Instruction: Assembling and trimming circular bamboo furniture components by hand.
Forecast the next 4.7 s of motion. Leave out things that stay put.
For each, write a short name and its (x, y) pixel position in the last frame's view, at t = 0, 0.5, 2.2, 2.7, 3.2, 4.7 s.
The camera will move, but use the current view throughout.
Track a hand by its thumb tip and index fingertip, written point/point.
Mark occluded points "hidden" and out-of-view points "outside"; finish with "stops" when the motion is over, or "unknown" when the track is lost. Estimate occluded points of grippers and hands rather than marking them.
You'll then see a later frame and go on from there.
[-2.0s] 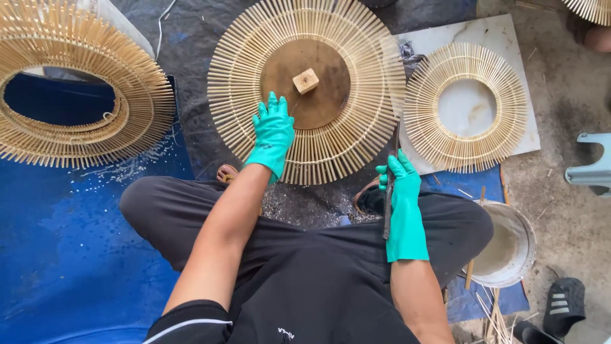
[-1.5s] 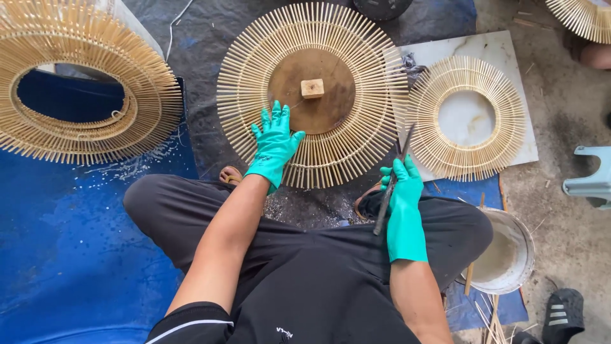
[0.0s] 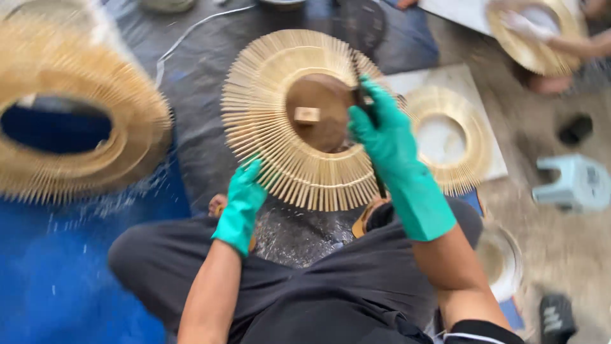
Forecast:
bamboo sunburst ring: (317, 115) (396, 106) (458, 156) stops
bamboo sunburst ring: (57, 119) (57, 119) outside outside (271, 87) (317, 152)
long dark metal blade: (368, 119) (462, 93) hidden (414, 139) (461, 184) (428, 147)
left hand: (259, 163)/(264, 153) (363, 122)/(368, 118) (53, 127)/(49, 134) outside (365, 155)/(347, 132) (259, 123)/(258, 127)
right hand: (355, 114)/(366, 87) (454, 113)/(448, 106) unknown

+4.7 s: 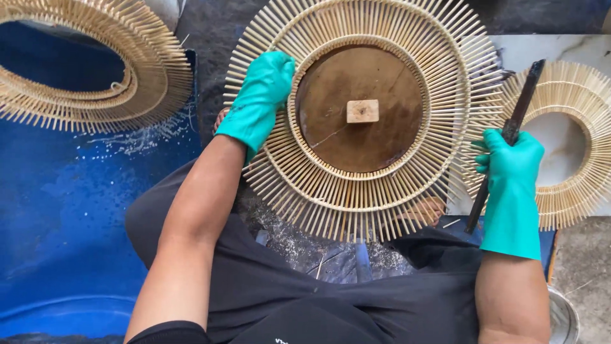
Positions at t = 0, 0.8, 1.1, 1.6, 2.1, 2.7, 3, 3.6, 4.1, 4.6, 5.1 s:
bamboo sunburst ring: (360, 108) (352, 104) (354, 107) (352, 115) (351, 109) (353, 96) (351, 107) (345, 107) (343, 110) stops
long dark metal blade: (506, 143) (499, 139) (549, 177) (417, 220) (430, 264) (429, 250) (424, 263) (443, 259) (413, 211) (403, 213) (430, 253)
round wooden turntable with center block: (361, 110) (348, 106) (347, 106) (346, 110) (342, 102) (343, 89) (342, 101) (336, 100) (335, 102) stops
left hand: (292, 64)/(291, 69) (352, 131)/(325, 79) (346, 156)/(331, 92) (352, 158)/(336, 88) (353, 152)/(334, 80) (352, 148)/(334, 78) (348, 150)/(333, 78) (322, 148)/(339, 86) (340, 148)/(340, 90) (336, 148)/(344, 89) (333, 148)/(343, 88)
right hand: (489, 131)/(493, 136) (495, 122)/(492, 129) (556, 175)/(547, 158) (416, 199)/(422, 182) (435, 237)/(432, 226) (439, 235)/(439, 224) (436, 239)/(436, 227) (452, 236)/(452, 223) (425, 190)/(426, 180) (410, 188)/(407, 179) (442, 224)/(439, 214)

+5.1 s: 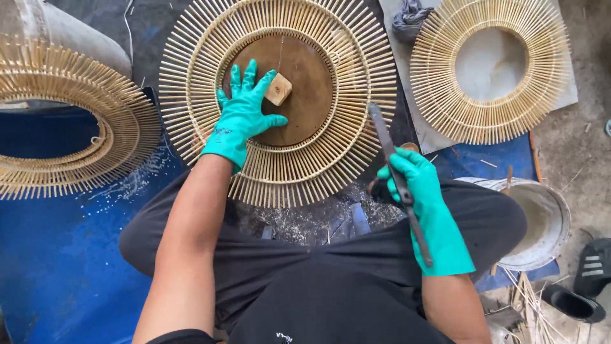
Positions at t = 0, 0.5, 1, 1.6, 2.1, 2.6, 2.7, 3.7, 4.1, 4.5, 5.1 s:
bamboo sunburst ring: (278, 90) (280, 90) (284, 87) (283, 91) (284, 91) (282, 74) (281, 81) (283, 83) (283, 88) (284, 75) (296, 82)
long dark metal blade: (400, 184) (398, 189) (397, 189) (396, 195) (394, 203) (385, 190) (389, 198) (394, 158) (395, 177) (571, 212) (527, 238)
round wooden turntable with center block: (278, 90) (280, 90) (284, 87) (283, 91) (285, 91) (282, 74) (281, 81) (283, 83) (285, 88) (285, 75) (284, 93)
left hand: (284, 124)/(273, 70) (285, 122)/(274, 68) (287, 119)/(275, 65) (283, 122)/(277, 67) (292, 119)/(273, 61) (297, 115)/(269, 59) (300, 111)/(264, 57) (295, 121)/(274, 60) (296, 120)/(272, 59) (292, 113)/(263, 62) (231, 76)/(198, 50)
right hand: (399, 154)/(397, 147) (396, 161)/(393, 157) (398, 164)/(396, 156) (396, 167)/(393, 160) (397, 175)/(396, 164) (389, 168)/(387, 162) (389, 168)/(387, 162) (396, 152)/(399, 144) (400, 147)/(398, 144) (566, 201)/(587, 200) (576, 183)/(580, 188)

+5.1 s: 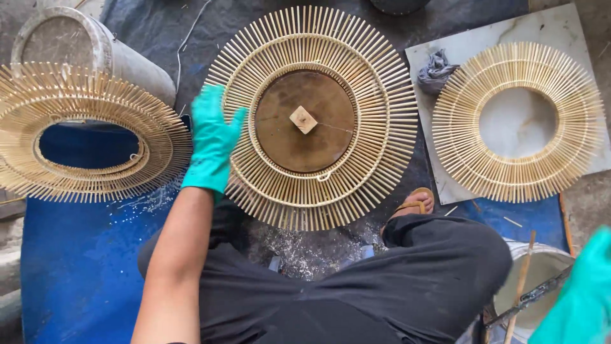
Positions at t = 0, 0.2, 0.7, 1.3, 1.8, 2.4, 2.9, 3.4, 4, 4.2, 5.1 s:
bamboo sunburst ring: (305, 120) (306, 124) (307, 144) (301, 158) (307, 162) (302, 164) (308, 171) (307, 169) (327, 130) (306, 104) (320, 165)
long dark metal blade: (535, 294) (576, 254) stops
left hand: (248, 113)/(223, 90) (213, 104)/(193, 100) (216, 185)/(214, 192) (273, 80)/(260, 79) (272, 77)/(263, 78) (270, 85)/(258, 84) (275, 86)/(265, 85) (270, 83)/(257, 85) (213, 112)/(220, 121) (191, 149)/(209, 154) (211, 187)/(219, 193)
right hand: (590, 241)/(595, 247) (464, 153)/(471, 142) (388, 83)/(394, 83) (283, 78)/(298, 73) (277, 79)/(291, 73) (335, 78)/(354, 67) (282, 86)/(297, 78) (304, 71)/(319, 64) (483, 133)/(469, 138) (461, 146)/(444, 145) (407, 83)/(405, 98)

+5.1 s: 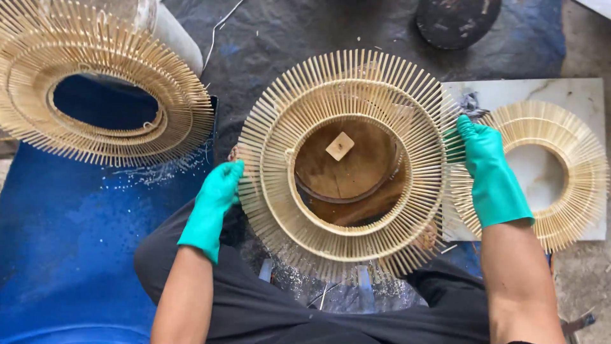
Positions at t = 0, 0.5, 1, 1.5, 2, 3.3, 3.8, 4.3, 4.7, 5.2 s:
bamboo sunburst ring: (349, 172) (335, 171) (340, 170) (347, 175) (336, 175) (357, 170) (352, 151) (322, 175) (336, 171) (326, 181)
left hand: (239, 166)/(242, 173) (322, 97)/(309, 94) (331, 86)/(325, 83) (320, 82)/(308, 77) (298, 99)/(289, 93) (249, 105)/(244, 113) (249, 117)/(253, 132) (243, 104)/(226, 108) (270, 90)/(254, 82) (327, 87)/(315, 83)
right hand: (462, 119)/(454, 132) (419, 97)/(425, 103) (342, 87)/(356, 86) (392, 90)/(405, 79) (449, 138)/(453, 142) (461, 190)/(474, 187) (397, 196)/(421, 178) (427, 152)/(458, 138) (446, 180)/(452, 186) (352, 97)/(369, 102)

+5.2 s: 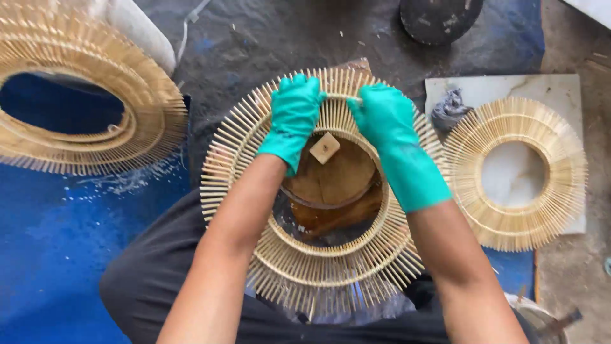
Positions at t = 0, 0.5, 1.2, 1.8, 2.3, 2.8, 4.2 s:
bamboo sunburst ring: (327, 189) (327, 183) (339, 187) (361, 189) (364, 214) (472, 106) (330, 135)
left hand: (324, 93)/(311, 88) (323, 90)/(315, 83) (252, 120)/(239, 121) (250, 137)/(254, 147) (217, 157)/(236, 152) (222, 141)/(237, 119) (308, 194)/(292, 127)
right hand: (352, 103)/(369, 107) (331, 95)/(349, 93) (440, 233)/(460, 229) (311, 302)/(323, 256) (410, 292)/(403, 276) outside (370, 176)/(389, 137)

